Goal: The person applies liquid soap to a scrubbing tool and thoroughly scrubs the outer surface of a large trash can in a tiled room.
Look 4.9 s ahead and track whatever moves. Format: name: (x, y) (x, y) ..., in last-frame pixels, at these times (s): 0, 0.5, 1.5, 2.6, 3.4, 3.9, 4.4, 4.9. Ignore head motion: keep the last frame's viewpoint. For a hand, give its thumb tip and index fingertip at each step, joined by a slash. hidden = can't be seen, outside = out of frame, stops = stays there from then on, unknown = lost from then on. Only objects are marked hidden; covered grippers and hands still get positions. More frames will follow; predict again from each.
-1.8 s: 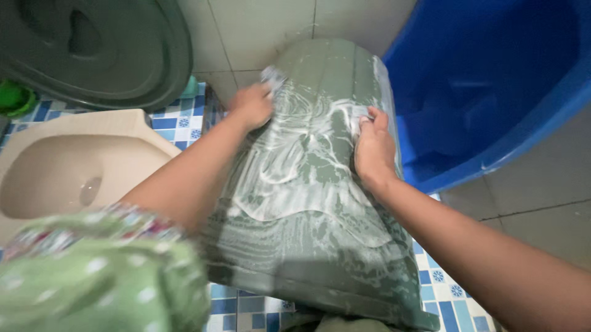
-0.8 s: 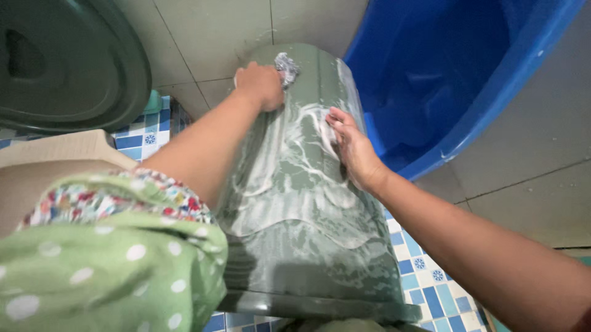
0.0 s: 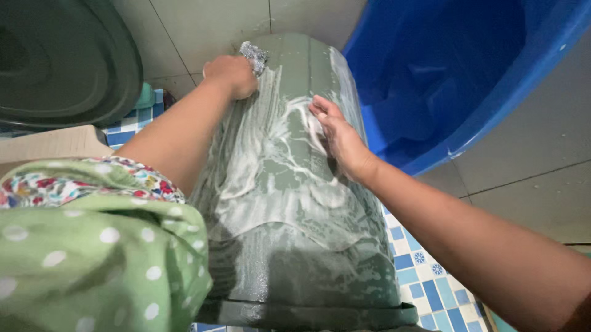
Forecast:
large green trash can: (291, 184) (289, 189) (285, 182) (284, 178) (273, 187) (288, 189) (275, 183) (285, 175)
steel wool scrubber: (252, 58) (234, 170) (276, 55) (260, 42) (179, 90) (241, 46) (262, 179) (252, 31)
left hand: (250, 85)/(249, 77) (222, 210)/(228, 182) (276, 83)/(274, 68) (259, 66)/(255, 54) (189, 104)/(179, 87) (248, 73)/(245, 59) (247, 213)/(252, 189) (254, 53)/(250, 40)
right hand: (323, 117)/(314, 99) (320, 116)/(311, 97) (326, 158)/(336, 141) (316, 152)/(322, 131) (310, 152)/(318, 130) (319, 150)/(324, 129) (321, 151)/(325, 130) (331, 174)/(324, 149)

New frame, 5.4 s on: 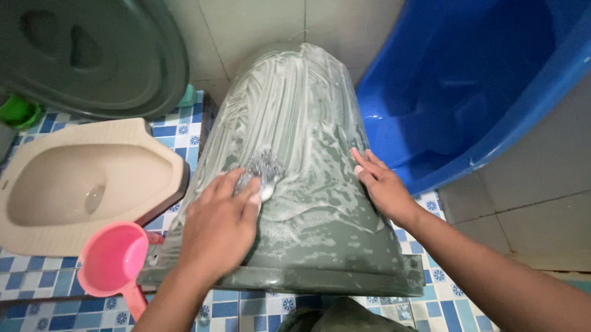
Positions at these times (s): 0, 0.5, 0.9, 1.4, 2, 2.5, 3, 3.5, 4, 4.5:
large green trash can: (291, 175) (299, 182) (293, 181) (289, 191) (295, 188) (299, 186) (295, 197) (294, 205) (293, 199) (297, 192)
steel wool scrubber: (264, 170) (242, 100) (216, 181) (292, 172) (273, 162) (313, 146) (369, 190) (350, 180) (305, 205) (296, 210)
left hand: (253, 204)/(255, 182) (254, 122)/(242, 108) (226, 206)/(221, 187) (270, 126)/(255, 123) (262, 158)/(242, 131) (265, 155)/(243, 132) (215, 214)/(196, 209) (152, 242)/(131, 234) (185, 223)/(176, 208) (178, 224)/(174, 216)
right hand: (357, 170)/(352, 151) (368, 162)/(364, 148) (363, 160)/(359, 144) (285, 188)/(306, 157) (282, 179)/(281, 155) (320, 149)/(325, 135) (364, 191)/(363, 179) (348, 183)/(343, 166) (318, 220)/(310, 217) (312, 234)/(299, 223)

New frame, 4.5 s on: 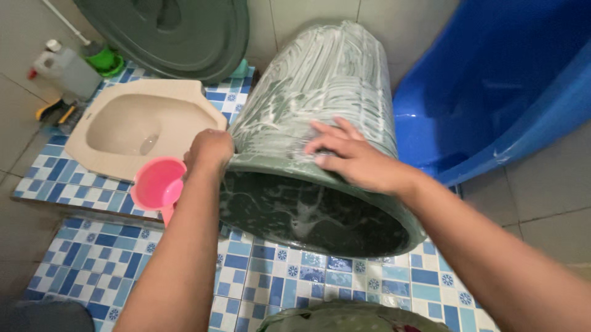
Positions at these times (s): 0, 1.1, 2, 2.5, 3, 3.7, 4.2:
large green trash can: (321, 138) (320, 142) (338, 150) (335, 150) (334, 153) (340, 170) (363, 175)
steel wool scrubber: (319, 145) (365, 96) (306, 122) (298, 136) (272, 141) (305, 117) (316, 126)
left hand: (224, 136)/(220, 134) (233, 127)/(231, 148) (283, 139)/(271, 124) (264, 140)/(257, 134) (262, 141)/(250, 139) (271, 219)/(287, 238) (324, 149)/(295, 103)
right hand: (327, 166)/(318, 158) (359, 98)/(369, 86) (311, 132)/(310, 115) (304, 149)/(299, 133) (286, 154)/(279, 143) (310, 129)/(306, 113) (326, 138)/(316, 107)

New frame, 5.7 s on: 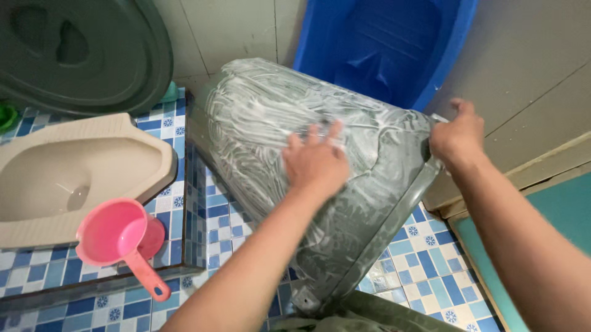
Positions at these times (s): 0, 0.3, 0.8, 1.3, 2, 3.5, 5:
large green trash can: (309, 166) (313, 173) (319, 172) (311, 179) (309, 172) (333, 164) (349, 158)
steel wool scrubber: (325, 138) (403, 130) (438, 101) (397, 171) (433, 157) (455, 165) (392, 113)
left hand: (339, 151)/(338, 121) (392, 152)/(411, 130) (430, 107)/(434, 103) (401, 202)/(426, 184) (434, 169)/(444, 156) (457, 191)/(479, 159) (402, 126)/(399, 97)
right hand: (442, 127)/(455, 102) (447, 113)/(452, 88) (453, 106)/(460, 89) (454, 102)/(453, 101) (464, 110)/(451, 129) (514, 161)/(476, 163) (485, 166)/(508, 153)

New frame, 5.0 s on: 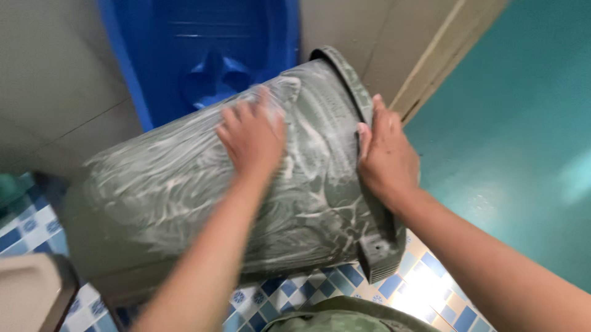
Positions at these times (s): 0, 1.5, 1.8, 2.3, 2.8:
large green trash can: (245, 184) (237, 207) (245, 203) (235, 206) (238, 202)
steel wool scrubber: (263, 111) (139, 221) (38, 245) (49, 196) (73, 189)
left hand: (279, 118)/(260, 91) (163, 235)/(125, 214) (73, 251)/(36, 237) (53, 201)/(46, 208) (81, 198)/(70, 195)
right hand: (363, 126)/(376, 100) (180, 175)/(177, 147) stops

